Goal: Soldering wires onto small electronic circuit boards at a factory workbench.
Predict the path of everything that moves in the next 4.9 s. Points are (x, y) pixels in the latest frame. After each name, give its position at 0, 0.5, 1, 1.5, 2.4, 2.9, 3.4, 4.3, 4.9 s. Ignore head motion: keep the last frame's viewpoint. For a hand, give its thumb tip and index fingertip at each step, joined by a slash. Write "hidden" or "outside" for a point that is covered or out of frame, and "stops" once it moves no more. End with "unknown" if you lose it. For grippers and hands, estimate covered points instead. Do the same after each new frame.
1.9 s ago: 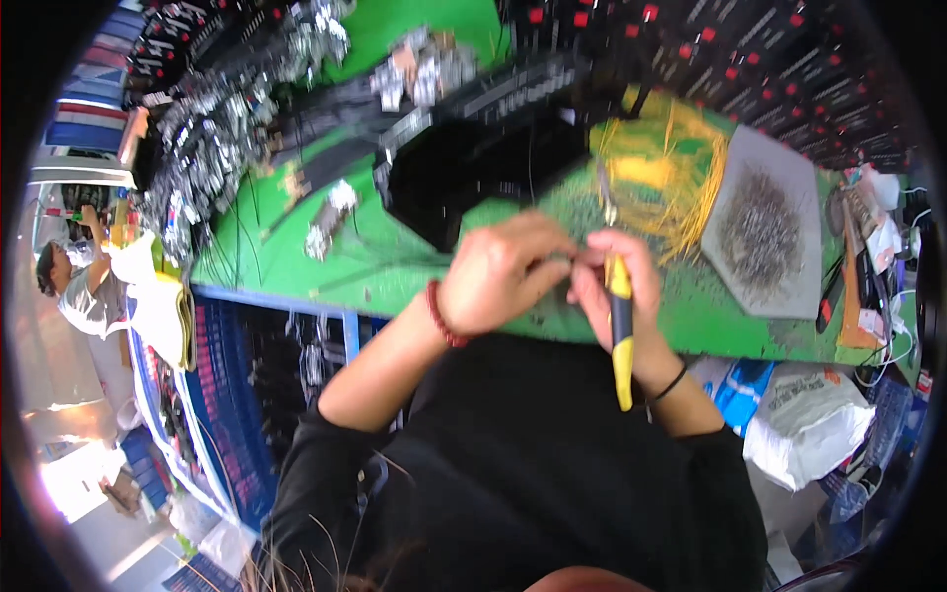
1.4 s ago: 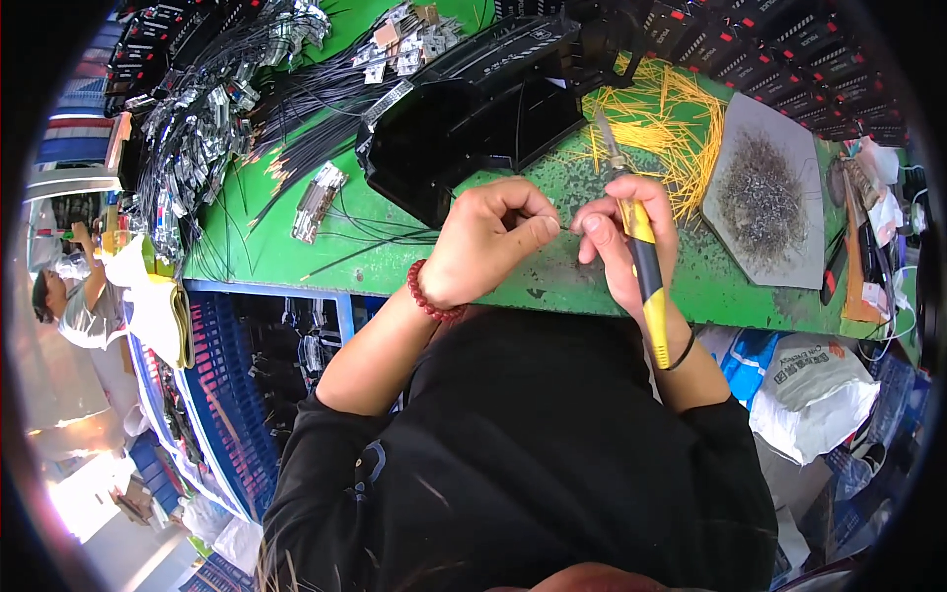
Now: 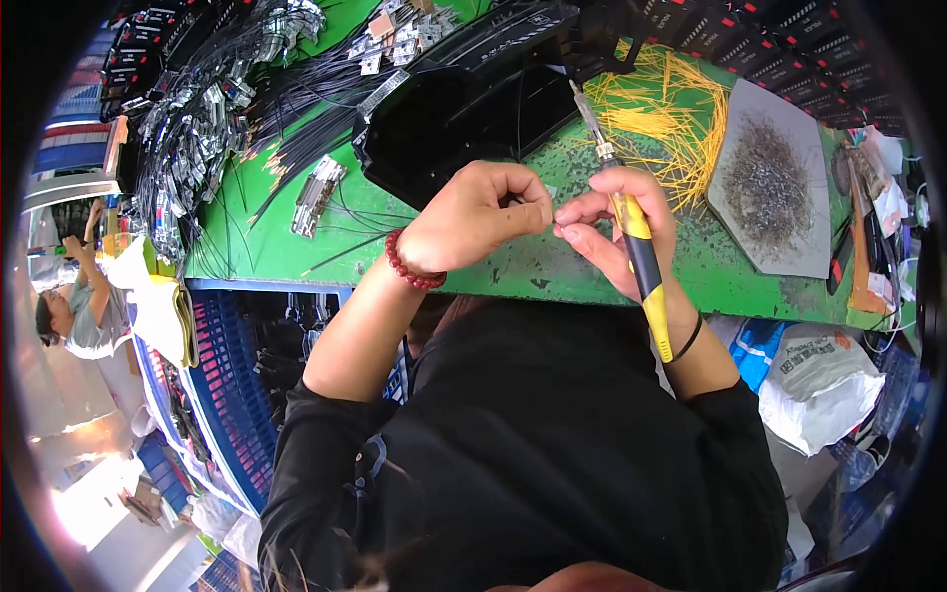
yellow and black soldering iron: (636, 234) (627, 232) (633, 227) (678, 257) (659, 272) (657, 272) (651, 269) (587, 204) (754, 183)
black plastic toy car shell: (471, 107) (471, 107) (471, 107) (471, 107) (471, 107) (471, 107) (471, 107) (471, 107) (594, 145)
small circuit board with wires: (549, 197) (549, 197) (549, 197) (549, 197) (549, 197) (549, 197) (549, 197) (549, 195) (686, 137)
left hand: (544, 216)/(541, 222) (536, 223)/(533, 228) (538, 211)/(535, 203) (532, 213)/(530, 206) (533, 211)/(531, 208) (534, 211)/(532, 208) (534, 211)/(532, 208) (503, 203)/(501, 162) (439, 197)/(453, 179)
right hand: (566, 227)/(588, 177) (562, 232)/(577, 188) (584, 206)/(596, 174) (651, 243)/(644, 223) (621, 263)/(637, 244) (618, 259)/(631, 243) (612, 260)/(626, 241) (553, 212)/(544, 189) (697, 139)/(737, 110)

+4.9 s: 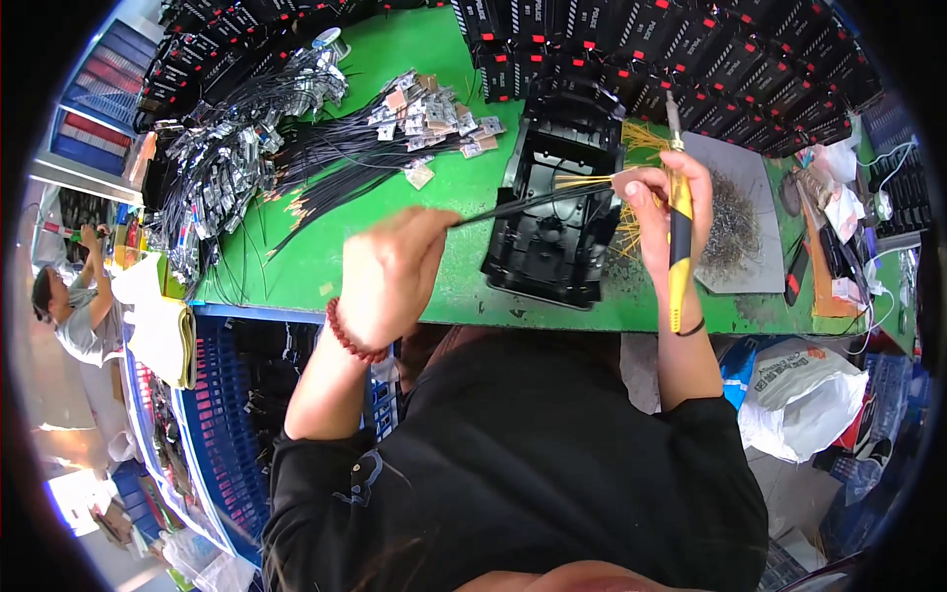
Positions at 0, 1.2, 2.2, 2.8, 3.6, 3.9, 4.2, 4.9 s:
yellow and black soldering iron: (679, 210) (623, 255) (565, 292) (567, 292) (577, 254) (586, 264) (576, 259) (530, 257)
black plastic toy car shell: (556, 200) (380, 277) (274, 386) (279, 380) hidden hidden hidden hidden
small circuit board with wires: (626, 185) (405, 400) hidden hidden hidden hidden hidden hidden
small circuit board with black lead: (419, 175) (419, 175) (419, 175) (419, 175) (419, 175) (416, 182) (518, 271) (507, 254)
left hand: (440, 232)/(450, 220) (292, 321)/(286, 312) (247, 382)/(250, 379) (277, 389)/(253, 396) (282, 311)/(279, 302) (404, 179)/(409, 169) (490, 276)/(495, 268) (413, 264)/(420, 255)
right hand: (631, 184)/(661, 156) (580, 234)/(585, 202) (520, 248)/(530, 223) (527, 250)/(539, 226) (543, 237)/(542, 221) (554, 258)/(551, 243) (524, 284)/(537, 244) (508, 249)/(500, 227)

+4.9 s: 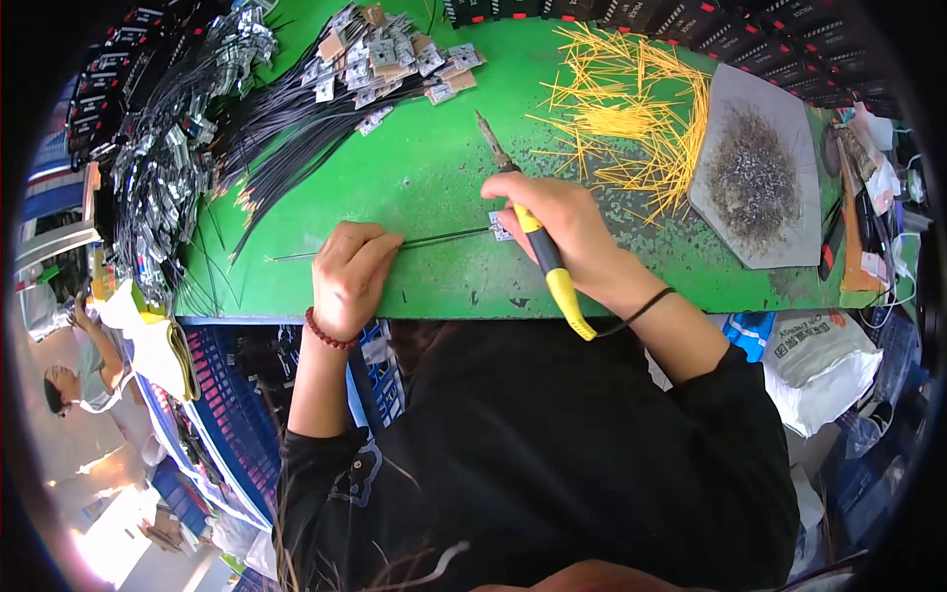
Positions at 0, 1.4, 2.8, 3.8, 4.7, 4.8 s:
yellow and black soldering iron: (533, 229) (797, 243) (594, 250) (614, 265) (606, 272) (606, 272)
short yellow wire: hidden (539, 123) (510, 289) hidden hidden hidden
left hand: (388, 246)/(393, 237) (520, 129)/(522, 121) (537, 252)/(500, 235) (488, 231)/(486, 228) stops
right hand: (504, 218)/(489, 195) (782, 208)/(788, 209) (546, 257)/(553, 211) (585, 260)/(599, 240) (578, 268)/(596, 243) (577, 268)/(595, 244)

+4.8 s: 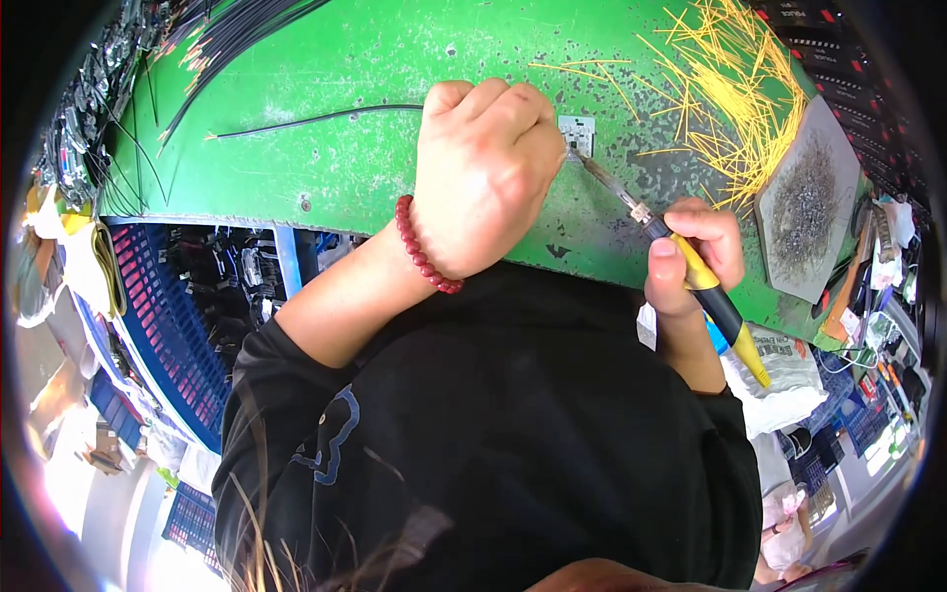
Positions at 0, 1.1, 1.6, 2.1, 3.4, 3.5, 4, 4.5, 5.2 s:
yellow and black soldering iron: (681, 258) (714, 277) (712, 270) (692, 263) (705, 250) (707, 240) (690, 178) (682, 186) (680, 174)
short yellow wire: (559, 68) (589, 71) (571, 121) (559, 149) (527, 154) stops
left hand: (542, 156)/(549, 148) (565, 68)/(566, 57) (558, 125)/(558, 114) (540, 154)/(541, 150) (711, 510)/(715, 485) (610, 523)/(577, 543) unknown
right hand: (649, 240)/(674, 218) (688, 256)/(707, 238) (687, 250)/(708, 234) (662, 247)/(681, 224) (680, 225)/(697, 202) (684, 217)/(702, 196) (669, 168)/(675, 127) (662, 182)/(665, 139) (657, 162)/(661, 123)

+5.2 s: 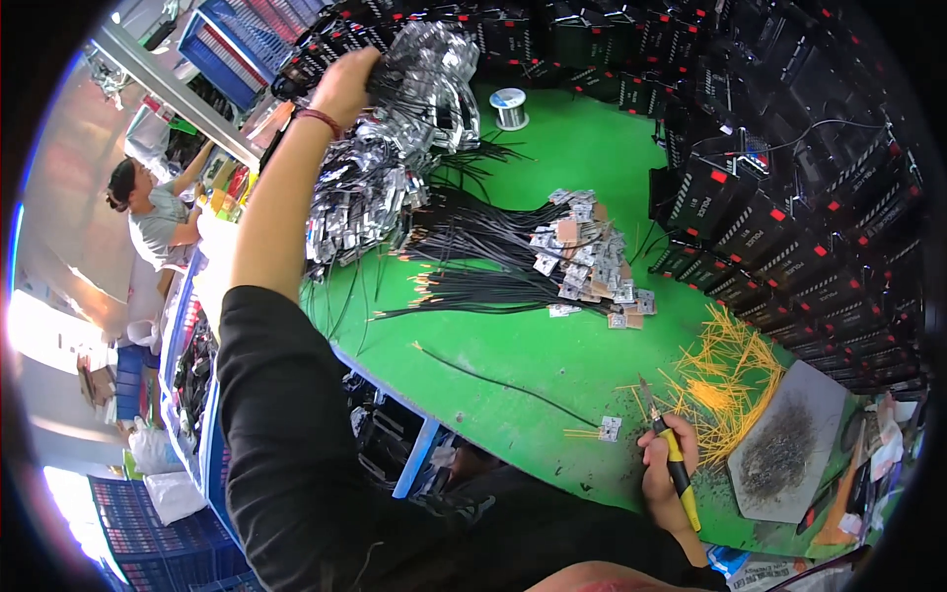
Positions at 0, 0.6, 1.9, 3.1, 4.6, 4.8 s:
yellow and black soldering iron: (669, 447) (688, 441) (742, 546) (669, 455) (663, 464) (667, 465)
bundle of chrome pieces with black wires: (422, 86) (368, 183) (382, 180) stops
chrome light piece with black wires: hidden hidden (540, 387) (490, 326) (458, 346) (458, 346)
left hand: (362, 80)/(377, 59) (311, 182)/(326, 162) (528, 407)/(553, 420) (475, 291)/(470, 271) (608, 439)/(613, 434) (609, 442)/(609, 437)
right hand: (655, 440)/(665, 417) (679, 427)/(687, 406) (712, 532)/(740, 524) (658, 444)/(653, 431) (631, 443)/(653, 427) (634, 445)/(660, 429)

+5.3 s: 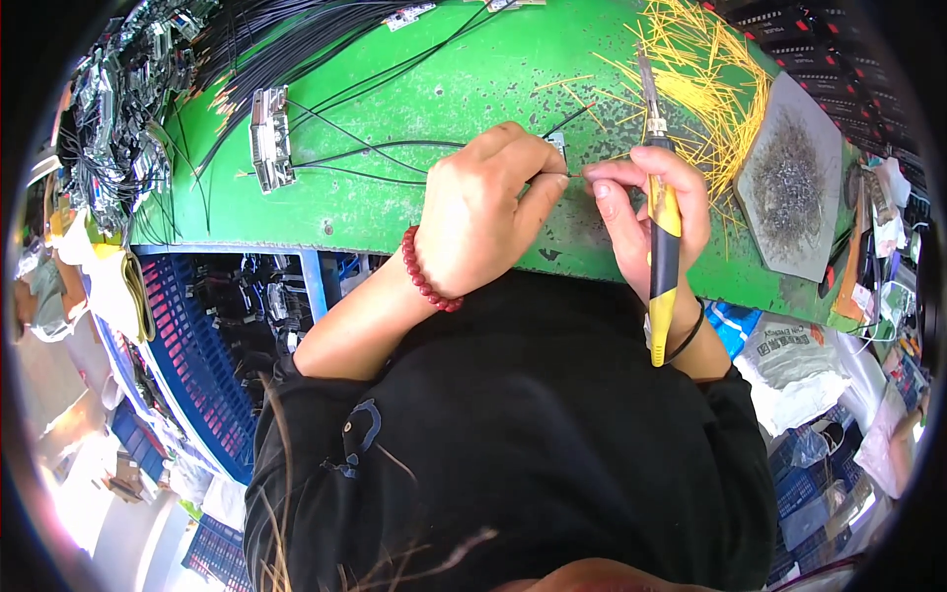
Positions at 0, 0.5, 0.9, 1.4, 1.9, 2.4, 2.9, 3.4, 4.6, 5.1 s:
yellow and black soldering iron: (661, 207) (664, 211) (658, 197) (714, 209) (797, 303) (813, 313) (813, 306) (721, 245) (684, 228) (679, 227)
left hand: (551, 177)/(551, 172) (546, 177)/(546, 172) (553, 190)/(552, 183) (546, 165)/(549, 157) (514, 162)/(518, 160) (515, 157)/(519, 160) (511, 160)/(512, 157) (538, 157)/(534, 157) (541, 153)/(540, 150) unknown
right hand: (596, 185)/(630, 148) (595, 188)/(626, 154) (582, 185)/(610, 131) (683, 174)/(683, 136) (795, 277)/(802, 261) (814, 281)/(816, 277) (814, 275)/(816, 272) (711, 238)/(709, 207) (661, 216)/(668, 194) (651, 216)/(658, 192)

